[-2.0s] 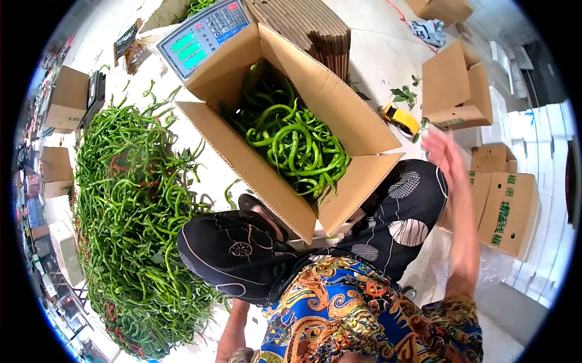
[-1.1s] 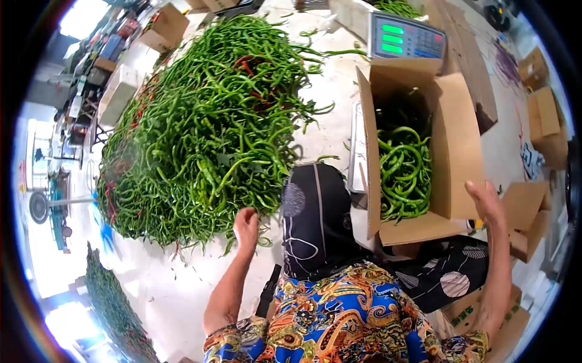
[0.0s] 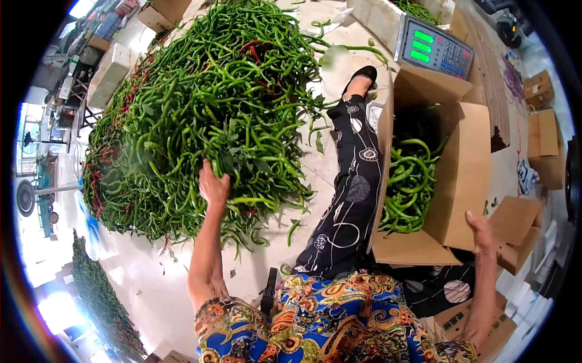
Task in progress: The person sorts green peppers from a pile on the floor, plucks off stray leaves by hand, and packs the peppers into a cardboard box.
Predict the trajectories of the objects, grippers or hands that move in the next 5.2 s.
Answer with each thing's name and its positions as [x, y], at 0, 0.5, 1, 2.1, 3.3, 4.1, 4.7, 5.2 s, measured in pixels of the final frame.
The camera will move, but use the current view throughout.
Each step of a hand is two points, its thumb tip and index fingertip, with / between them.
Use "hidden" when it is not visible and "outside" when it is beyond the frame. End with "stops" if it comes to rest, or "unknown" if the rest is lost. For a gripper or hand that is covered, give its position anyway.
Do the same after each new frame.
bunch of long green peppers: [221, 171] [219, 177] [214, 186] [273, 207] [267, 199] [278, 205] [285, 198] [292, 184]
small sprig of pepper leaves: [236, 152] [232, 157] [193, 170] [331, 154] hidden hidden hidden hidden
left hand: [225, 176]/[205, 159] [226, 187]/[202, 171] [223, 195]/[208, 172] [278, 229]/[273, 201] [250, 213]/[269, 170] [276, 233]/[293, 188] [275, 211]/[287, 174] [284, 189]/[284, 160]
right hand: [469, 214]/[464, 208] [484, 214]/[492, 198] [358, 218]/[352, 203] [343, 138]/[327, 143] [432, 204]/[439, 159] [306, 189]/[305, 191] [365, 147]/[363, 167] [301, 213]/[310, 172]

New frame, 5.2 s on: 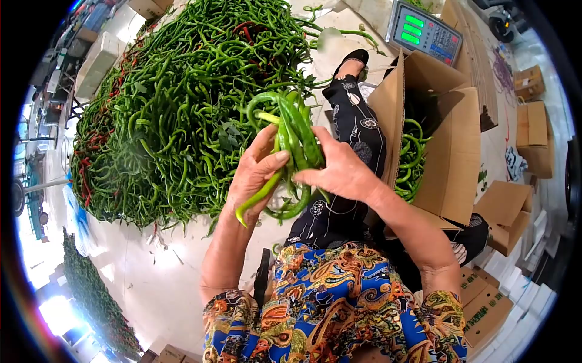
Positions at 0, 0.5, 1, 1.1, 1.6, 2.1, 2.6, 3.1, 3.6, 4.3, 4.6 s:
bunch of long green peppers: [289, 150] [308, 142] [313, 151] [311, 149] [321, 140] [350, 129] [417, 134] [487, 144] [415, 143] hidden hidden
left hand: [284, 149]/[282, 125] [310, 151]/[306, 123] [264, 125]/[266, 105] [255, 123]/[261, 104] [305, 132]/[313, 108] [371, 125]/[333, 54] [303, 127]/[311, 108] [294, 153]/[298, 141] [272, 181]/[272, 175] [216, 123]/[209, 121] [211, 142]/[211, 141]
right hand: [300, 176]/[307, 136] [300, 139]/[295, 124] [339, 123]/[328, 122] [338, 121]/[329, 122] [305, 149]/[299, 118] [341, 126]/[332, 119] [432, 119]/[410, 115] [498, 148]/[481, 130] [440, 176]/[448, 155] [405, 179]/[404, 166] [369, 203]/[363, 193]

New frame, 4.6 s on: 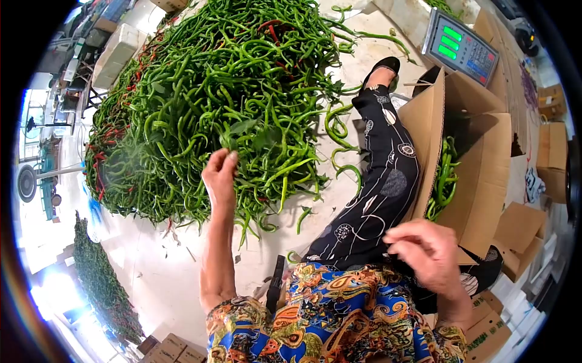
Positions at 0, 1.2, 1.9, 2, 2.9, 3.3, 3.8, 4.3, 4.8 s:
leafy pepper sprigs: [247, 136] [310, 226] [313, 227] [312, 226] [327, 213] [328, 212] [351, 212] [339, 215] [530, 229]
few long green peppers: hidden [249, 156] [258, 172] [249, 181] [233, 128] [253, 151] [255, 179] [294, 191] [451, 145]
left hand: [232, 154]/[233, 151] [253, 152]/[252, 159] [287, 203]/[284, 202] [279, 203]/[274, 200] [239, 115]/[237, 122] [257, 161]/[254, 165] [293, 193]/[297, 183] [279, 184]/[295, 175] [477, 201]/[473, 199]
right hand: [396, 245]/[392, 234] [309, 218]/[303, 216] [301, 227]/[298, 234] [301, 228]/[297, 237] [319, 219]/[315, 217] [311, 216]/[307, 207] [324, 217]/[322, 223] [348, 242]/[334, 234] [538, 231]/[532, 224]

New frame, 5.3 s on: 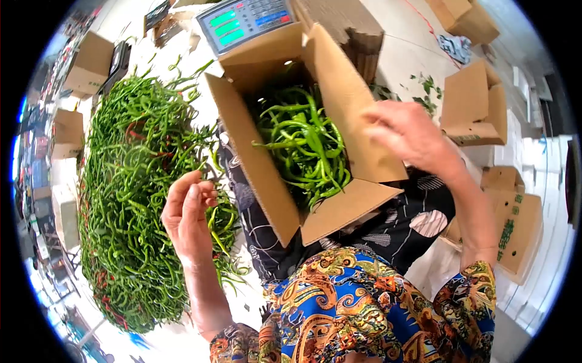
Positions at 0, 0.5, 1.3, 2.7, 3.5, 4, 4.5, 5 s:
handful of curly green peppers: hidden [181, 224] [177, 219] [148, 267] [164, 271] [167, 264] [173, 254] [173, 249]
left hand: [195, 189]/[195, 173] [204, 252]/[183, 245] [195, 226]/[172, 212] [130, 276]/[133, 252] [161, 270]/[164, 234] [187, 263]/[188, 234] [200, 275]/[191, 240] [184, 257]/[190, 227]
right hand: [370, 132]/[367, 117] [302, 125]/[294, 109] [272, 218]/[255, 196] [195, 278]/[188, 255] [149, 256]/[155, 244] [133, 158]/[141, 155] [173, 243]/[162, 234] [146, 209]/[147, 205]

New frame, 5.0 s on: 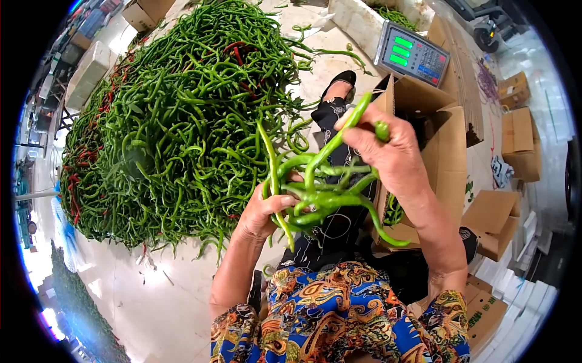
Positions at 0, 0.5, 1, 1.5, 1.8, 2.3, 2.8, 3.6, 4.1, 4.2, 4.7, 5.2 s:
handful of curly green peppers: [314, 186] [328, 199] [296, 209] [293, 211] [283, 200] [228, 167] [397, 133] [399, 168] stops
left hand: [290, 199]/[297, 175] [288, 190]/[293, 185] [285, 194]/[288, 193] [285, 197]/[288, 196] [282, 198]/[287, 194] [189, 150]/[198, 130] [421, 172]/[414, 119] [294, 124]/[294, 113] [291, 202]/[288, 194] [288, 208]/[286, 199] [281, 223]/[280, 214] [253, 195]/[252, 170]
right hand: [344, 135]/[342, 132] [419, 105]/[410, 105] [432, 63]/[427, 54] [372, 213]/[371, 208] [338, 217]/[326, 199] [338, 228]/[343, 222] [416, 174]/[409, 129] [440, 185]/[461, 162] [361, 239]/[356, 233] [355, 227]/[351, 221] [339, 210]/[336, 203] [365, 258]/[360, 250]

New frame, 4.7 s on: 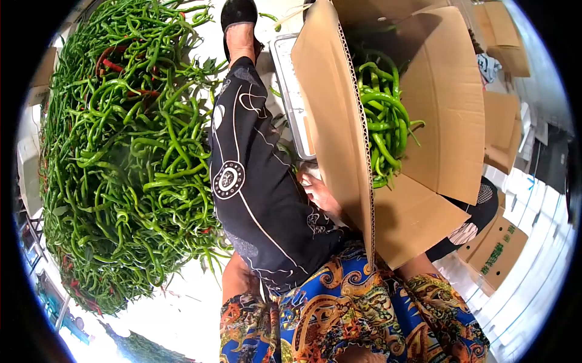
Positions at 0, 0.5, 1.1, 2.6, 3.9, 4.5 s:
handful of long green peppers: hidden [187, 186] [173, 181] [94, 254] [197, 315] [249, 206]
left hand: [255, 219]/[250, 209] [207, 214]/[189, 193] [188, 199]/[179, 172] [111, 291]/[95, 254] [214, 342]/[183, 295] [292, 275]/[252, 207]
right hand: [312, 188]/[305, 181] [362, 260]/[354, 251] [356, 250]/[348, 240] [362, 310]/[350, 303] [272, 270]/[234, 231] [370, 145]/[351, 108]

